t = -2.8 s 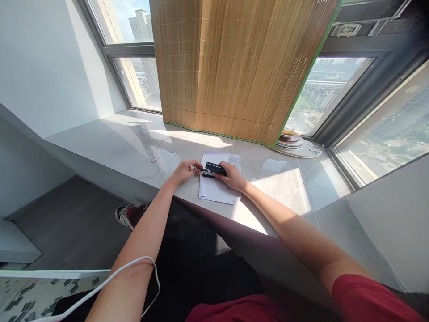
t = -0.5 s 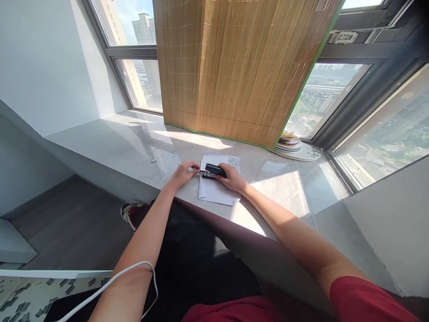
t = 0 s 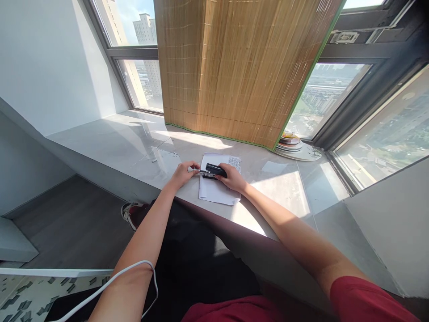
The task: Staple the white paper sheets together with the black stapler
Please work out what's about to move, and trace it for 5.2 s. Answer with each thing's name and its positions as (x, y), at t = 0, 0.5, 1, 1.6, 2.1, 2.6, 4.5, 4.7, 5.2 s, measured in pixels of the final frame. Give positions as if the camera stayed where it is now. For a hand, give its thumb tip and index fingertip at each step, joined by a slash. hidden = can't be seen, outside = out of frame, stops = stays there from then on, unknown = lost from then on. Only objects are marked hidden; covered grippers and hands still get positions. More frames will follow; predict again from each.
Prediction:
black stapler: (215, 171) (215, 170) (215, 171) (215, 170) (214, 172) (214, 171) (263, 180) (258, 183) (258, 182)
left hand: (200, 171)/(200, 170) (200, 172)/(200, 170) (194, 171)/(196, 168) (204, 176)/(207, 165) (134, 278)/(140, 271) (181, 281)/(188, 286) (237, 193)/(240, 182) (239, 194)/(241, 182) (238, 193)/(247, 192)
right hand: (215, 175)/(218, 173) (215, 176)/(218, 174) (216, 176)/(219, 174) (216, 175)/(218, 173) (214, 176)/(217, 174) (214, 175)/(217, 174) (261, 182)/(268, 182) (256, 187)/(259, 186) (255, 186)/(256, 185)

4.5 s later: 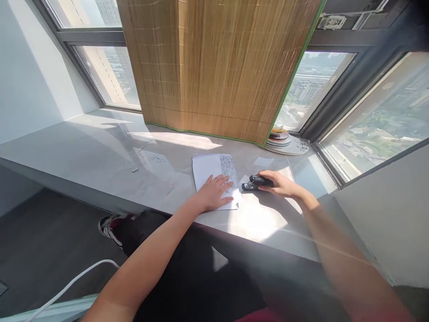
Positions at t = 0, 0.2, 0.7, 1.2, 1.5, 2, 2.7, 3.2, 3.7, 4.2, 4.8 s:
black stapler: (257, 182) (253, 186) (252, 185) (252, 187) (251, 187) (247, 189) (240, 189) (240, 189) (237, 187) (240, 185) (258, 177)
white paper sheets: (216, 181) (215, 181) (217, 185) (221, 189) stops
left hand: (231, 197)/(234, 185) (233, 199)/(235, 185) (232, 199)/(242, 197) (230, 200)/(240, 199) (233, 202)/(243, 201) (235, 207)/(245, 200) (237, 209)/(244, 201) (236, 209)/(245, 201) (235, 209)/(243, 202) (234, 210)/(242, 201) (234, 207)/(240, 194)
right hand: (256, 185)/(262, 184) (250, 190)/(253, 189) (250, 191)/(250, 188) (245, 174)/(260, 183) (243, 176)/(257, 183) (237, 182)/(241, 186) (238, 179)/(246, 187) (238, 179)/(244, 187) (237, 181)/(239, 188) (239, 173)/(243, 183) (254, 180)/(256, 178)

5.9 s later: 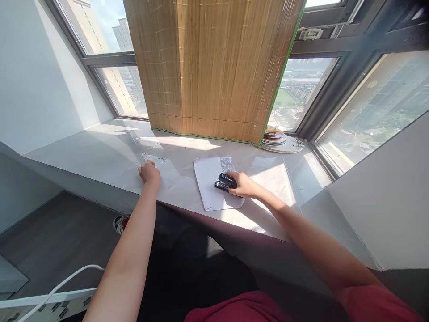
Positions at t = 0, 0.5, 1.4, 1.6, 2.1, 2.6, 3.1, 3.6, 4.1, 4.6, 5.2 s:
black stapler: (226, 182) (231, 182) (221, 179) (222, 179) (223, 175) (221, 175) (219, 175) (219, 176) (221, 172) stops
left hand: (153, 168)/(156, 165) (188, 159)/(189, 155) (205, 172)/(212, 170) (205, 172)/(211, 171) unknown
right hand: (231, 190)/(227, 183) (235, 190)/(236, 184) (226, 176)/(223, 168) (237, 175)/(228, 174) (227, 181)/(226, 175) (231, 170)/(229, 170) (228, 173)/(227, 173) (223, 180)/(222, 173) (232, 175)/(224, 174) (225, 174)/(227, 167) (222, 180)/(218, 180)

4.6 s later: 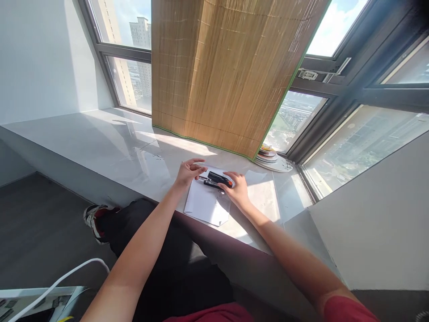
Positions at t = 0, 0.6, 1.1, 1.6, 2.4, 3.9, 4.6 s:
black stapler: (219, 181) (219, 179) (219, 179) (219, 179) (217, 181) (220, 186) (234, 197)
white paper sheets: (208, 197) (208, 197) (208, 197) (208, 197) (208, 197) (208, 197) (232, 209)
longer strip of staples: hidden (214, 183) (230, 178) (243, 173) (191, 158) stops
short strip of staples: (183, 163) (183, 163) (182, 162) (184, 167) (196, 175) hidden hidden
left hand: (207, 167)/(204, 162) (219, 186)/(217, 181) (184, 163)/(186, 162) (185, 170)/(188, 168) (204, 177)/(202, 176) (210, 191)/(211, 180) (205, 180)/(205, 179)
right hand: (219, 182)/(221, 176) (216, 187)/(212, 186) (214, 208)/(209, 203) (238, 174)/(236, 175) (216, 188)/(213, 175) (222, 188)/(218, 180) (235, 203)/(235, 196)

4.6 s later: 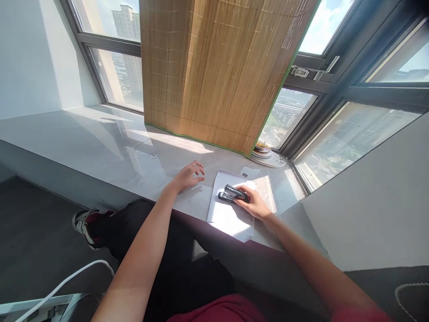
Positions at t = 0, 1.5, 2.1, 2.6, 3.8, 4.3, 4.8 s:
black stapler: (234, 194) (200, 180) (215, 183) (215, 183) (215, 183) (219, 175) (217, 174)
white paper sheets: (231, 206) (214, 192) stops
right hand: (234, 200)/(234, 193) (196, 166)/(197, 156) (219, 174)/(215, 174) (232, 175)/(227, 174) (225, 176)/(222, 176) (223, 181)/(219, 176) (223, 181)/(218, 177)

